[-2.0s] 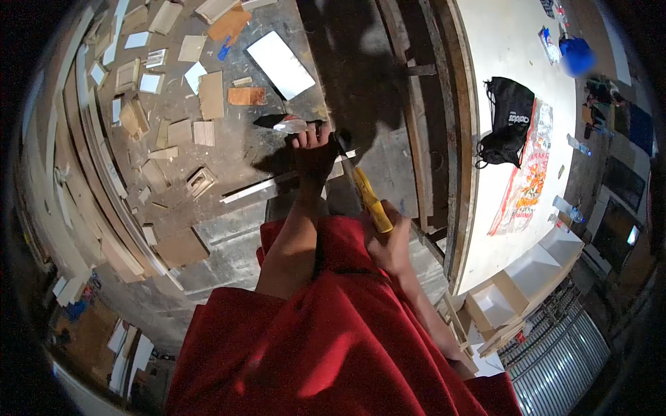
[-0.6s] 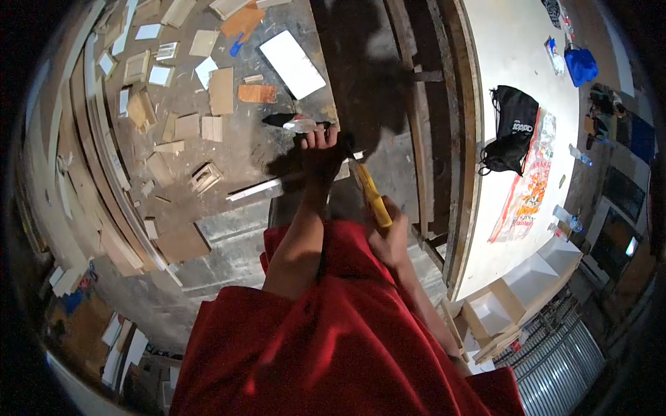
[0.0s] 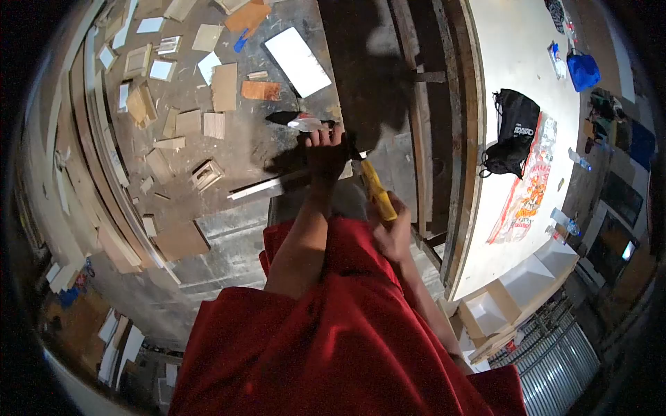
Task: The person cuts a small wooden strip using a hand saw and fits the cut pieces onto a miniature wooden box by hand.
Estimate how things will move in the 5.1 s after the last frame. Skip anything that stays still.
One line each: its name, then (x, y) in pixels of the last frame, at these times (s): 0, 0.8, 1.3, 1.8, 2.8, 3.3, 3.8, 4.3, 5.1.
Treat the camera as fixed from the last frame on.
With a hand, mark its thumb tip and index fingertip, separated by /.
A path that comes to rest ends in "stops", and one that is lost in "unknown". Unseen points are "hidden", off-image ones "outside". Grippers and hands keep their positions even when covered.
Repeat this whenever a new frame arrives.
hand saw with yellow handle: (366, 172) (369, 178) (373, 181) (417, 157) (384, 135) (429, 141) (500, 140) (258, 262) (94, 219)
long thin wooden strip: (290, 178) (290, 179) (291, 179) (290, 178) (291, 177) (284, 177) (246, 215) (141, 236) (145, 218)
small cut wooden piece: hidden hidden hidden (359, 156) (392, 163) (420, 164) (482, 148) (221, 305) (107, 270)
left hand: (342, 136)/(336, 126) (341, 138)/(336, 131) (343, 141)/(336, 132) (339, 138)/(335, 129) (345, 142)/(340, 135) (342, 178)/(335, 162) (286, 198)/(275, 195) (122, 212)/(120, 211) (112, 269)/(106, 263)
right hand: (374, 213)/(375, 207) (372, 215)/(375, 210) (376, 222)/(379, 217) (404, 184)/(410, 185) (397, 162)/(398, 164) (422, 163)/(430, 164) (487, 152)/(492, 149) (241, 309)/(275, 271) (106, 259)/(104, 250)

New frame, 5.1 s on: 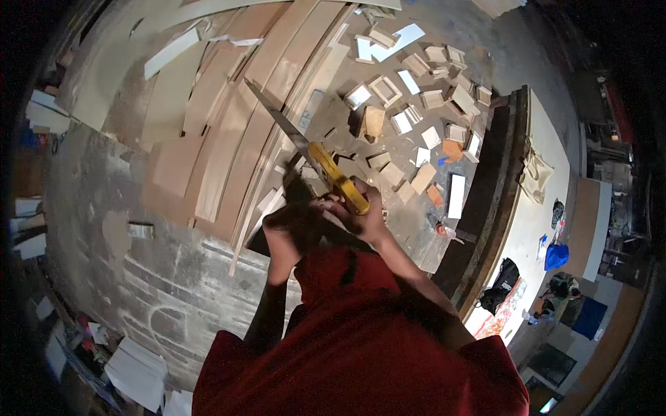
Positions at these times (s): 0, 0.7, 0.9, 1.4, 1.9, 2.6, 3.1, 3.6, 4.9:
hand saw with yellow handle: (305, 148) (266, 107) (268, 106) (274, 109) stops
small cut wooden piece: (331, 215) (272, 215) (311, 213) (358, 209) (362, 216) stops
left hand: (313, 216)/(314, 203) (268, 220)/(269, 214) (304, 219)/(304, 214) (355, 216)/(353, 218) (360, 220)/(355, 220) (361, 217)/(357, 215) stops
right hand: (328, 203)/(337, 195) (318, 103)/(318, 104) (313, 110)/(314, 104) (412, 167)/(403, 163) (442, 228)/(432, 228) (446, 246)/(438, 245) (444, 249)/(437, 247) stops

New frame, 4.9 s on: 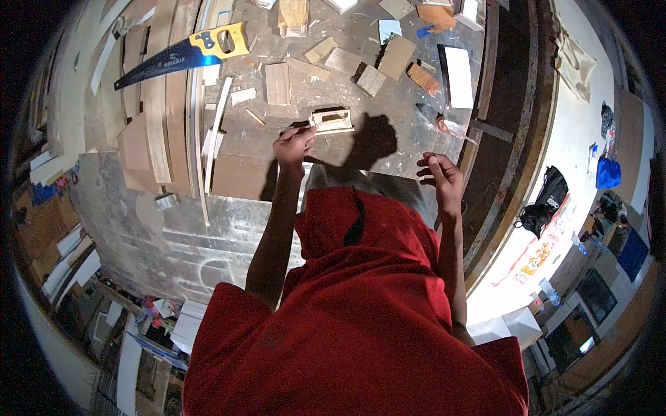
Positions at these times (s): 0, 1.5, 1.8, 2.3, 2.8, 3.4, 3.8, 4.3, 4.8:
right hand: (433, 158)/(425, 157) (355, 130)/(357, 117) (354, 130)/(354, 117) (352, 131)/(352, 117) (350, 133)/(351, 114) stops

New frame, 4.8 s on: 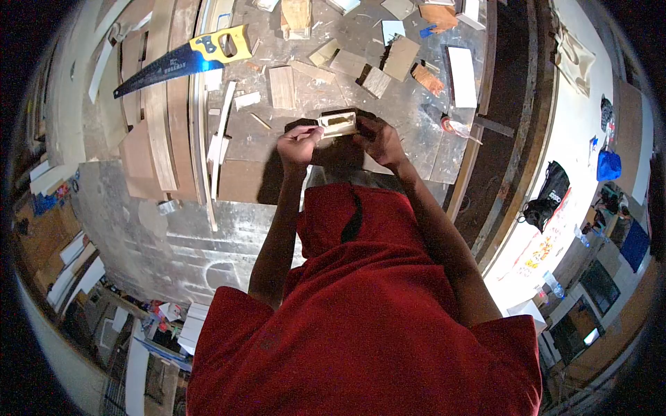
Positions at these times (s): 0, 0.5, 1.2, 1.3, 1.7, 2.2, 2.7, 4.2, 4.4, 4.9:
small cut wooden piece: (322, 125) (321, 125) (321, 124) (321, 124) (322, 124) (321, 125) (316, 127) hidden hidden (366, 75)
miniature wooden box: (338, 124) (337, 124) (338, 124) (338, 124) (339, 123) (339, 123) (338, 124) (415, 50) (420, 36) (395, 75)
left hand: (320, 130)/(317, 128) (320, 129)/(317, 127) (320, 129)/(317, 127) (319, 129)/(316, 128) (320, 128)/(317, 126) (317, 126)/(315, 124) (306, 119)/(314, 125) (316, 130)/(276, 116) (310, 121)/(271, 113) (364, 80)/(355, 75)
right hand: (356, 139)/(358, 117) (355, 138)/(356, 117) (356, 137)/(358, 116) (357, 138)/(358, 115) (356, 140)/(356, 117) (359, 140)/(363, 112) (353, 136)/(354, 109) (428, 73)/(431, 43) (424, 67)/(439, 35) (408, 100)/(419, 60)

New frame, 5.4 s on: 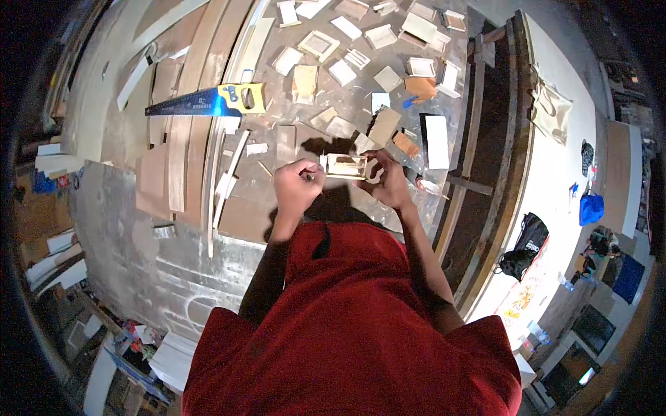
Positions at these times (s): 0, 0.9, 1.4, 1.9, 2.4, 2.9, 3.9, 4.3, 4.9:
small cut wooden piece: (323, 164) (282, 234) (424, 314) (470, 295) (438, 322) (399, 350) (377, 295) (405, 276) (446, 311)
miniature wooden box: (346, 166) (330, 183) stops
flat glue-coated applicator stick: (438, 193) (438, 193) (438, 193) (440, 195) (435, 192) (440, 195) (452, 199) (457, 239) (471, 275)
left hand: (320, 169)/(318, 167) (275, 234)/(279, 236) (391, 323)/(434, 309) (460, 301)/(483, 282) (417, 399)/(419, 392) (386, 351)/(401, 345) (374, 296)/(368, 291) (397, 282)/(403, 260) (442, 311)/(453, 288)
right hand: (357, 184)/(365, 156) (348, 200)/(360, 175) (439, 205)/(459, 198) (450, 198)/(454, 193) (442, 201)/(447, 195) (446, 207)/(448, 201) (467, 208)/(468, 207) (486, 261)/(488, 258) (510, 302)/(501, 284)

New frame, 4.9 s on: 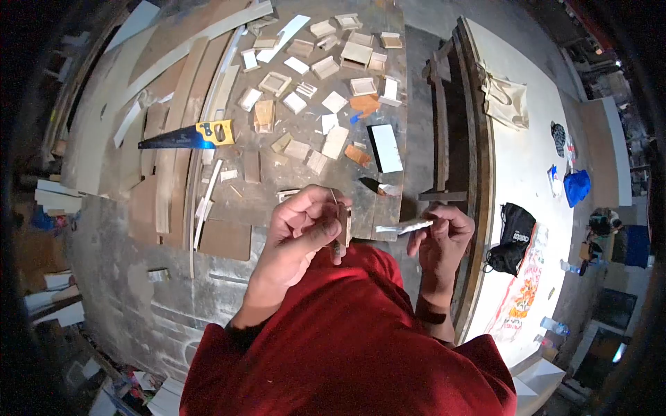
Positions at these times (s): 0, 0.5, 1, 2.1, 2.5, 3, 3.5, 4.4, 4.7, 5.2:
small cut wooden piece: (344, 225) (410, 234) (444, 225) (462, 195) (463, 198) (456, 203) (451, 196) (445, 201) (445, 197) (439, 198)
flat glue-coated applicator stick: (406, 227) (432, 224) (456, 221) (477, 197) (483, 196) (480, 209) (483, 198) (481, 170) (478, 171) (455, 195)
left hand: (336, 222)/(345, 200) (403, 241)/(402, 223) (436, 231)/(434, 215) (454, 201)/(460, 190) (447, 208)/(459, 193) (450, 204)/(449, 197) (447, 201)/(441, 187) (442, 206)/(445, 194) (442, 208)/(440, 198) (440, 201)/(441, 198)
right hand: (438, 224)/(426, 214) (470, 210)/(463, 222) (492, 210)/(486, 218) (510, 189)/(500, 194) (510, 191)/(499, 201) (512, 200)/(498, 202) (513, 197)/(498, 193) (498, 186)/(471, 186) (498, 186)/(477, 192) (485, 201)/(478, 203)

